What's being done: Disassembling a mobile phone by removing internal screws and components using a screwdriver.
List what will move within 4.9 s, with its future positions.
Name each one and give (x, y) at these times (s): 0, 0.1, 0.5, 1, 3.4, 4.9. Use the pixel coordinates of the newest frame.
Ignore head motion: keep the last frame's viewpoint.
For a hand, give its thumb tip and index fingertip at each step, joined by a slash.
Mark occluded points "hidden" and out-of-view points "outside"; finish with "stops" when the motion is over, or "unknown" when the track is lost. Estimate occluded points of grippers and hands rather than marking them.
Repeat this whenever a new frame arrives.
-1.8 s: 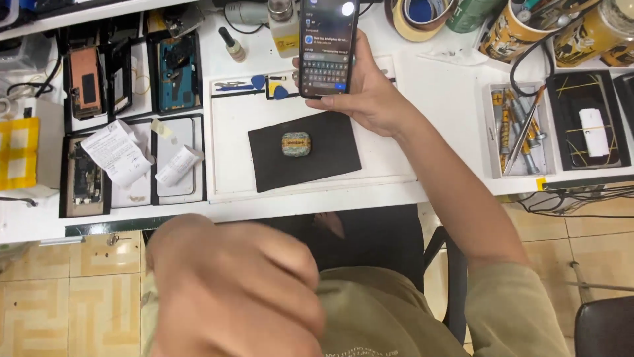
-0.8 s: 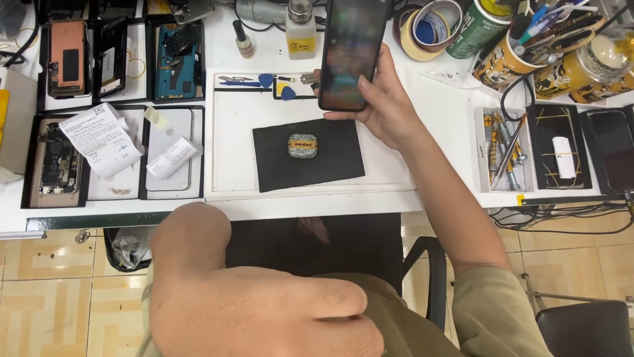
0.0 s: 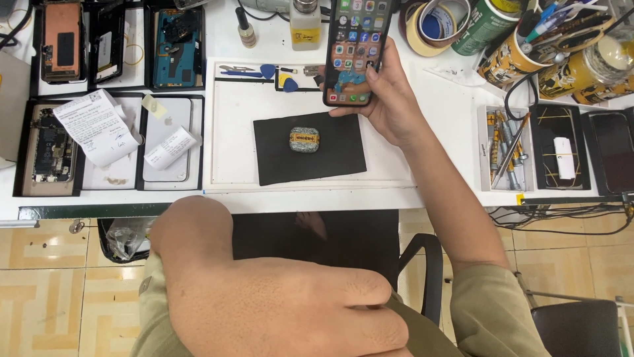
black smartphone: (356, 50) (356, 49) (356, 48) (362, 52) (339, 74) (101, 142)
printed paper receipt: (96, 128) (96, 128) (96, 128) (96, 128) hidden (67, 131)
left hand: outside/(332, 341) outside/(335, 343) outside/(344, 340) outside/(357, 347) unknown
right hand: (365, 71)/(361, 36) (366, 70)/(362, 35) (369, 66)/(365, 32) (391, 52)/(353, 34) (349, 72)/(356, 87) (336, 88)/(319, 95)

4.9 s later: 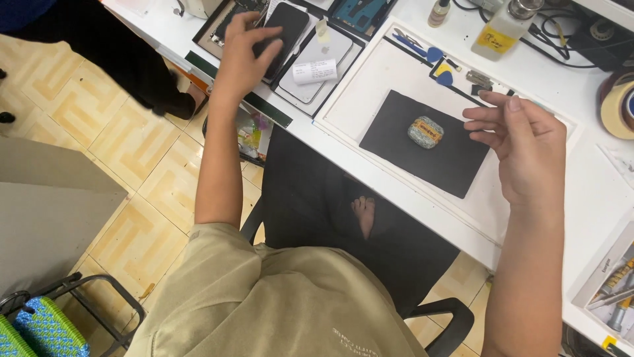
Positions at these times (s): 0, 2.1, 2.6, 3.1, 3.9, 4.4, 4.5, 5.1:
white-backed iPhone: (317, 62) (317, 62) (317, 62) (317, 62) (317, 62) (325, 52) (322, 51) (310, 23)
rolled paper slip: (315, 71) (315, 71) (315, 71) (315, 71) (460, 123) (488, 108) (490, 106) (498, 120)
right hand: (510, 98)/(483, 97) (519, 99)/(499, 90) (498, 96)/(482, 89) (494, 101)/(479, 92) (457, 118)/(458, 91) (501, 93)/(500, 79) (500, 92)/(502, 77) (516, 87)/(508, 94)

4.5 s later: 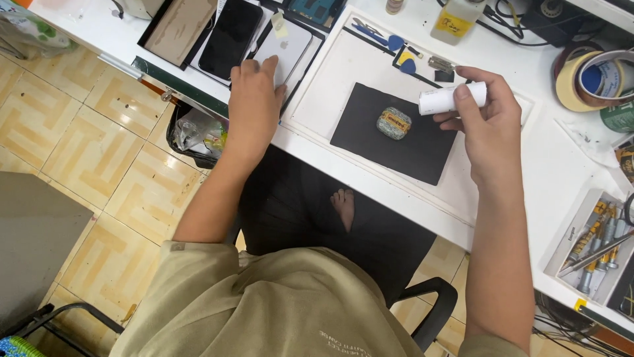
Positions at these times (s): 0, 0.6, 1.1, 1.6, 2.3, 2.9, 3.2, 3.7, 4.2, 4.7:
white-backed iPhone: (281, 52) (264, 24) (450, 96) (520, 91) (490, 87) (487, 84) (490, 86) (490, 86) (496, 92) (499, 88)
rolled paper slip: (452, 98) (461, 111) (441, 148) stops
left hand: (279, 88)/(272, 56) (248, 55)/(249, 43) (424, 122)/(428, 105) outside (501, 53)/(502, 50) (480, 60)/(488, 55) (485, 62)/(495, 55) (485, 62)/(499, 51) (505, 63)/(516, 43) (513, 63)/(524, 48)
right hand: (460, 86)/(461, 70) (474, 80)/(467, 86) (472, 97)/(450, 85) (556, 73)/(526, 65) (529, 70)/(498, 54) (534, 75)/(486, 52) (539, 77)/(491, 61) (538, 74)/(486, 53) (546, 77)/(485, 58) (551, 75)/(486, 57)

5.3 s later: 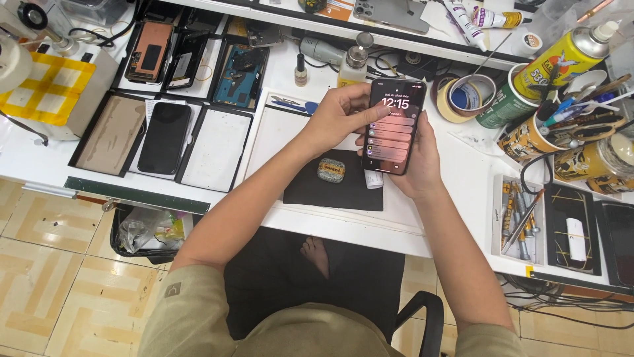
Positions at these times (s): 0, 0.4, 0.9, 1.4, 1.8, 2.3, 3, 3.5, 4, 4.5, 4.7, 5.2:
white-backed iPhone: (393, 127) (392, 127) (392, 126) (393, 127) (392, 123) (400, 107) (394, 105) (398, 107) (398, 109) (364, 117) (342, 119) (303, 132)
metal tweezers: (523, 220) (523, 220) (523, 220) (523, 220) (523, 220) (544, 211) (568, 200) (539, 205) (530, 211) hidden hidden hidden
left hand: (391, 108)/(396, 97) (392, 108)/(395, 96) (391, 109)/(394, 97) (390, 109)/(395, 98) (392, 102)/(394, 89) (369, 77)/(368, 69) (368, 76)/(366, 68) (374, 79)/(372, 71) (375, 79)/(370, 69) (357, 88)/(351, 80) (351, 93)/(352, 84) (326, 106)/(321, 92)
right hand: (422, 110)/(377, 106) (421, 111)/(375, 106) (421, 111)/(376, 104) (423, 111)/(376, 104) (422, 109)/(375, 100) (529, 153)/(529, 144) (556, 217)/(556, 210) (543, 217)/(540, 214) (571, 230)/(562, 221) (535, 223)/(535, 218) (519, 222)/(525, 222) (528, 227)/(527, 242)

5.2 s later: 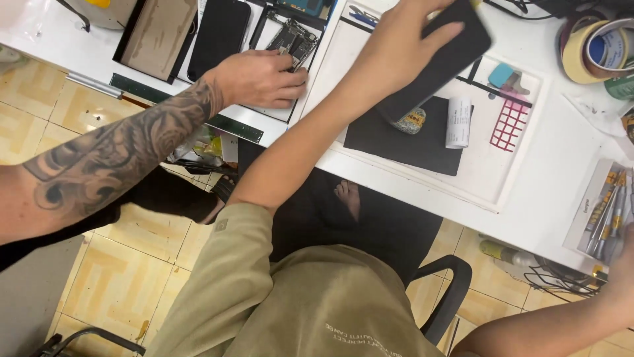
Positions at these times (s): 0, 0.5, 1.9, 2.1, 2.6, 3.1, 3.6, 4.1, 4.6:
white-backed iPhone: (434, 61) (372, 106) (360, 123) stops
opened phone with exposed battery: (291, 45) (291, 45) (300, 49) (303, 49) (306, 21) (532, 7) (498, 42) (505, 38) (540, 63)
left hand: (456, 27)/(452, 4) (376, 81)/(366, 55) (303, 71)/(266, 71) (306, 72)/(263, 52) (312, 47)/(279, 12) (518, 38)/outside (496, 63)/(492, 31) (501, 56)/(491, 28) (508, 76)/(503, 44)
right hand: (626, 225)/(614, 240) (621, 225)/(624, 235) (580, 254)/(566, 253) outside/(468, 351) (522, 108)/(511, 84) (555, 39)/outside (520, 59)/(521, 36) outside outside

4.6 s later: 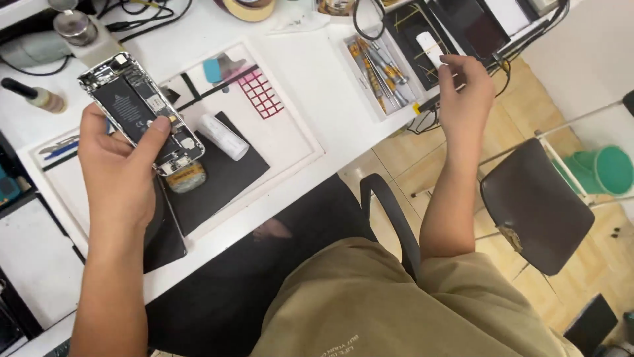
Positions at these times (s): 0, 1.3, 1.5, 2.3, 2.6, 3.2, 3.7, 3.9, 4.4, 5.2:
opened phone with exposed battery: (142, 113) (142, 111) (144, 111) (137, 109) (130, 109) (119, 115) (87, 116) (95, 112) (104, 128) (163, 148)
orange and silver screwdriver: hidden hidden hidden (394, 75) (414, 65) (404, 28) (411, 22) outside (170, 13) (176, 87)
left hand: (163, 119)/(128, 105) (163, 118)/(129, 101) (165, 119)/(130, 102) (159, 117)/(123, 99) (152, 117)/(115, 89) (138, 116)/(95, 99) (118, 130)/(72, 105) (135, 134)/(79, 103) (102, 124)/(81, 103) (166, 155)/(145, 118)
right hand: (444, 68)/(437, 60) (410, 78)/(404, 68) (400, 78)/(399, 68) (401, 99)/(397, 87) (428, 65)/(429, 53) (394, 40)/(403, 16) (408, 20)/(410, 25) outside (152, 29)/outside (178, 92)/(175, 49)

